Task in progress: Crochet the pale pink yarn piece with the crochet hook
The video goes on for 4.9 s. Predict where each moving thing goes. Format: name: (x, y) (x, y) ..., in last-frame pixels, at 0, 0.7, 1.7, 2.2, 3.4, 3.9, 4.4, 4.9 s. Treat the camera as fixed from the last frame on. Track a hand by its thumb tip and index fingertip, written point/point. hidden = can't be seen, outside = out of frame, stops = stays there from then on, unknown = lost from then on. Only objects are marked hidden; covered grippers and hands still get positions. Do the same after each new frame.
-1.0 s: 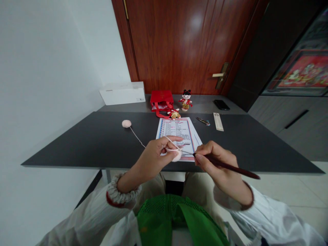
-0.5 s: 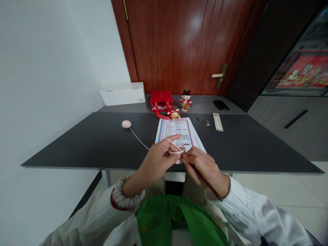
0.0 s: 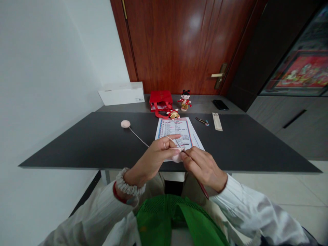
dark red crochet hook: (197, 178) (215, 152) (212, 161) (214, 160) (195, 172) (195, 177) (219, 156) (197, 175)
pale pink crocheted piece: (177, 156) (174, 156) (174, 161) (170, 175) (176, 152) (176, 155) (175, 153) (179, 156)
left hand: (181, 152)/(180, 152) (177, 155)/(176, 154) (176, 157)/(183, 145) (172, 171)/(185, 162) (177, 152)/(177, 153) (179, 150)/(177, 152) (178, 152)/(178, 151) (183, 152)/(183, 148)
right hand: (186, 160)/(180, 164) (195, 152)/(200, 157) (196, 162)/(196, 161) (198, 167)/(198, 164) (181, 159)/(178, 162) (183, 160)/(178, 162) (197, 153)/(199, 158) (183, 159)/(182, 160)

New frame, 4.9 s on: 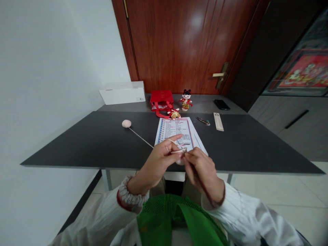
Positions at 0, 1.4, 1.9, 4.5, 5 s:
dark red crochet hook: (199, 178) (224, 155) (203, 149) hidden (129, 124)
pale pink crocheted piece: (181, 159) (178, 175) (179, 165) hidden (121, 136)
small pale pink yarn ball: (127, 124) (127, 124) (127, 124) (169, 126) (153, 124)
left hand: (185, 155)/(185, 150) (179, 171)/(193, 160) (183, 164)/(187, 156) unknown
right hand: (184, 161)/(184, 162) (209, 164)/(210, 160) (196, 151)/(198, 152) (157, 120)/(150, 116) (157, 128)/(153, 123)

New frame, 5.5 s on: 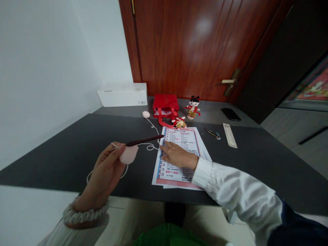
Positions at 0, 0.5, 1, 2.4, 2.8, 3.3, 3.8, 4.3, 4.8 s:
dark red crochet hook: (141, 141) (148, 141) (178, 164) (240, 185) (256, 204) (253, 238) (251, 244) outside (248, 239)
pale pink crocheted piece: (129, 154) (136, 153) (160, 171) (194, 196) (194, 194) (194, 195) (192, 194) (192, 196) (190, 197)
printed pattern sheets: (181, 152) (182, 152) (187, 152) (196, 166) stops
left hand: (127, 145)/(124, 148) (135, 145)/(133, 147) (162, 161)/(159, 164) (196, 190)/(198, 183) (195, 188)/(197, 177) (195, 187)/(195, 190) (193, 188)/(192, 191) (194, 190)/(192, 189) (192, 191)/(190, 177)
right hand: (161, 157)/(158, 146) (165, 169)/(164, 151) (178, 183)/(171, 159) (220, 184)/(222, 189) (223, 192)/(226, 199) (218, 209)/(223, 222) (217, 214)/(220, 226) (214, 216)/(217, 229) (212, 215)/(217, 228)

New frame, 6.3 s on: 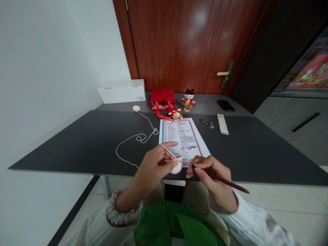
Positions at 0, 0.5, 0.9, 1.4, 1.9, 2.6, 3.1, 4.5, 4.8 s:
dark red crochet hook: (216, 177) (217, 181) (212, 176) (206, 190) (201, 169) (202, 164) (199, 163) (208, 160) (210, 166)
left hand: (179, 162)/(178, 147) (179, 164)/(179, 153) (178, 163)/(180, 154) (180, 163)/(181, 159) (177, 163)/(179, 150) (178, 165)/(179, 151) (176, 165)/(178, 154) (175, 163)/(174, 164) (174, 161)/(174, 162)
right hand: (196, 170)/(197, 172) (195, 172)/(197, 177) (193, 170)/(195, 173) (190, 178)/(187, 179) (192, 166)/(192, 167) (191, 163)/(192, 165) (190, 160)/(191, 163) (192, 160)/(197, 162) (192, 164)/(194, 167)

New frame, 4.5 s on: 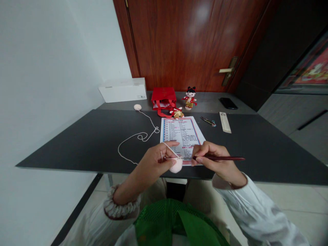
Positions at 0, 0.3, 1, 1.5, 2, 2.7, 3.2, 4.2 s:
dark red crochet hook: (213, 158) (216, 165) (210, 180) (210, 178) (196, 187) (213, 176) (217, 170) (226, 183)
pale pink crocheted piece: (176, 165) (176, 163) (176, 162) (178, 166) (176, 162) (174, 163) (174, 170) (175, 178)
left hand: (178, 162)/(177, 162) (177, 160)/(176, 161) (177, 158)/(175, 160) (180, 162)/(181, 157) (179, 155)/(177, 140) (178, 157)/(176, 159) (179, 163)/(183, 148) (180, 173)/(187, 159)
right hand: (196, 159)/(201, 161) (195, 163)/(198, 165) (192, 169)/(195, 171) (189, 171)/(192, 172) (182, 169)/(179, 173) (194, 168)/(196, 169) (198, 169)/(201, 170) (204, 182)/(205, 181)

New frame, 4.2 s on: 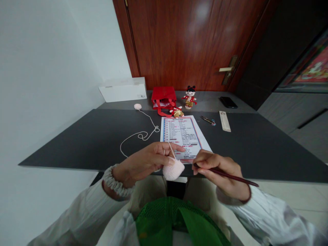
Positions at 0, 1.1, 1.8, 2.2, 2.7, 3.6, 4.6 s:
dark red crochet hook: (221, 173) (217, 163) (225, 175) (213, 159) (205, 156) (207, 152) (215, 156)
pale pink crocheted piece: (173, 170) (172, 176) (172, 176) (172, 174) (175, 163) (174, 158) (176, 163)
left hand: (177, 165)/(185, 152) (178, 171)/(186, 160) (177, 170)/(189, 160) (179, 169)/(189, 160) (180, 160)/(184, 148) (180, 152)/(183, 141) (177, 156)/(186, 139)
right hand: (201, 173)/(202, 172) (200, 168)/(202, 169) (203, 180)/(201, 182) (200, 160)/(205, 163) (193, 152)/(199, 159) (194, 147)/(198, 154) (198, 154)/(201, 155)

